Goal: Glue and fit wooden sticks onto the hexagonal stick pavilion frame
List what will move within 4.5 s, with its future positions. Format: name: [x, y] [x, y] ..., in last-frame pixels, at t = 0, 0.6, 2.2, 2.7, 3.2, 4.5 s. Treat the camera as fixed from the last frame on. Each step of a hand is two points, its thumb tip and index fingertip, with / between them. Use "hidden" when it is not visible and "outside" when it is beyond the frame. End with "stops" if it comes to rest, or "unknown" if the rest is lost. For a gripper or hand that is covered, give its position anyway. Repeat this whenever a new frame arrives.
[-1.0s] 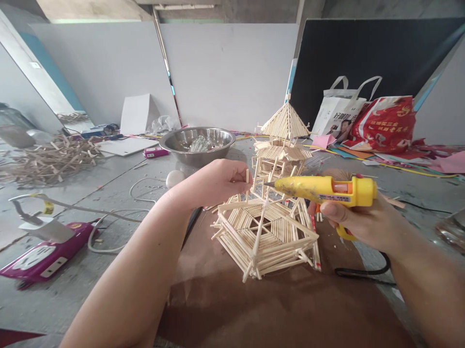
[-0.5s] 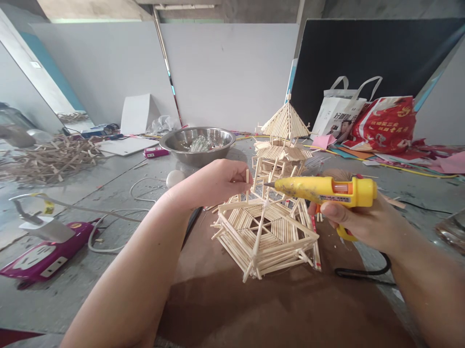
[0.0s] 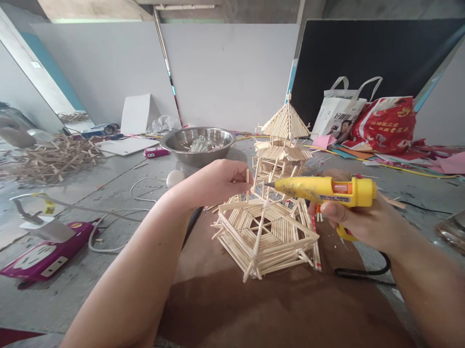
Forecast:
yellow hot glue gun: [328, 192] [328, 192] [331, 192] [344, 166] [325, 173] [329, 177]
left hand: [248, 187]/[247, 190] [248, 187]/[247, 191] [251, 188]/[251, 187] [241, 157]/[242, 158] [229, 208]/[211, 230] [241, 188]/[234, 193]
right hand: [318, 203]/[318, 214] [319, 202]/[320, 214] [322, 203]/[331, 219] [353, 157]/[329, 172] [331, 159]/[314, 176] [330, 161]/[319, 180]

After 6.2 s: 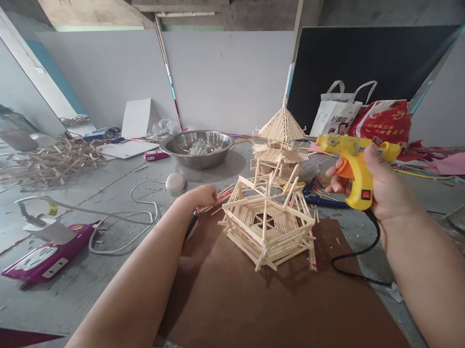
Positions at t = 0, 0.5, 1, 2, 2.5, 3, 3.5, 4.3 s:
yellow hot glue gun: [357, 159] [357, 159] [359, 159] [349, 175] [349, 175] [344, 177] [330, 187] [320, 196]
short wooden stick: hidden hidden hidden hidden hidden [217, 174] [236, 167] [245, 173]
right hand: [368, 145]/[340, 166] [370, 146]/[340, 168] [373, 146]/[341, 168] [358, 173]/[328, 176] [357, 174]/[329, 179] [352, 175]/[326, 178] [332, 191]/[314, 206] [313, 205]/[308, 214]

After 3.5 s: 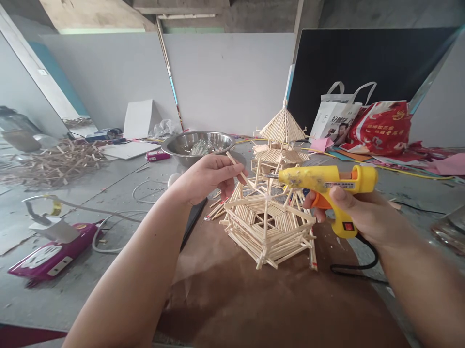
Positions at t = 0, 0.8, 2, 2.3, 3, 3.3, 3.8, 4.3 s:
yellow hot glue gun: [329, 186] [320, 195] [334, 184] [329, 187] [358, 175] [358, 175] [360, 175] [316, 197]
short wooden stick: [237, 167] [247, 173] [248, 176] [249, 178] [248, 179] [248, 179] [248, 179] [247, 174]
left hand: [242, 168]/[243, 182] [248, 162]/[249, 172] [250, 165]/[247, 177] [251, 168]/[247, 179] [251, 175]/[245, 185] [251, 174]/[246, 184] [252, 180]/[246, 188] [253, 169]/[247, 181]
right hand: [331, 190]/[314, 205] [313, 204]/[308, 212] [332, 190]/[321, 206] [326, 195]/[319, 212] [355, 176]/[340, 187] [357, 176]/[340, 188] [357, 177]/[340, 191] [312, 211]/[308, 220]

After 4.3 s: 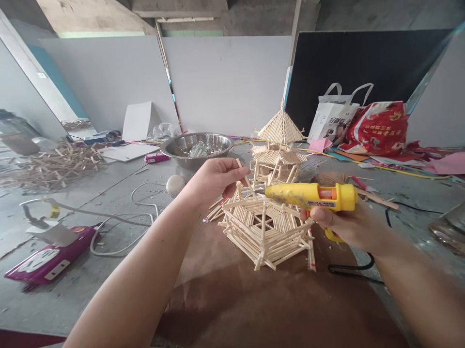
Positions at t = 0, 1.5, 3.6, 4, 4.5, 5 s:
yellow hot glue gun: [313, 198] hidden [319, 200] [320, 201] [320, 199] [322, 194]
left hand: [250, 170]/[244, 182] [249, 170]/[245, 181] [244, 163]/[243, 169] [244, 163]/[243, 169] [242, 162]/[244, 167] [242, 165]/[245, 163]

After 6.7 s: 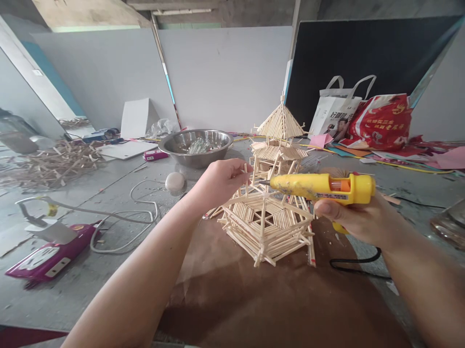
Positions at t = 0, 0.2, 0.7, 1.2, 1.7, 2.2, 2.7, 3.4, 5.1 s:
yellow hot glue gun: [323, 189] [323, 189] [323, 189] [323, 189] [323, 189] [324, 189] [325, 188] [355, 174] [352, 176]
right hand: [312, 205]/[327, 217] [311, 205]/[328, 216] [312, 204]/[328, 217] [313, 206]/[326, 215] [312, 206]/[321, 214] [312, 205]/[321, 212] [315, 204]/[323, 213] [342, 184]/[352, 199] [339, 185]/[338, 194]

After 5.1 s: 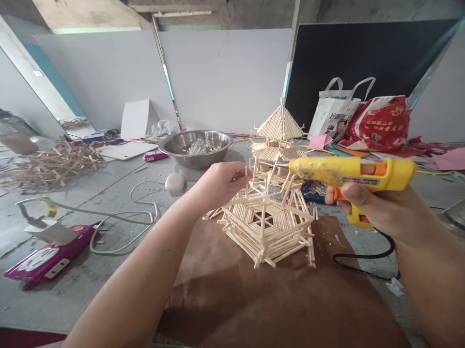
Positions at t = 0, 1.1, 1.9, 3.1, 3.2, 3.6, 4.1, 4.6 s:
right hand: [338, 186]/[338, 195] [335, 189]/[329, 194] [335, 189]/[327, 193] [337, 189]/[328, 190] [337, 189]/[327, 188] [337, 189]/[325, 189] [336, 189]/[327, 190] [336, 189]/[331, 193]

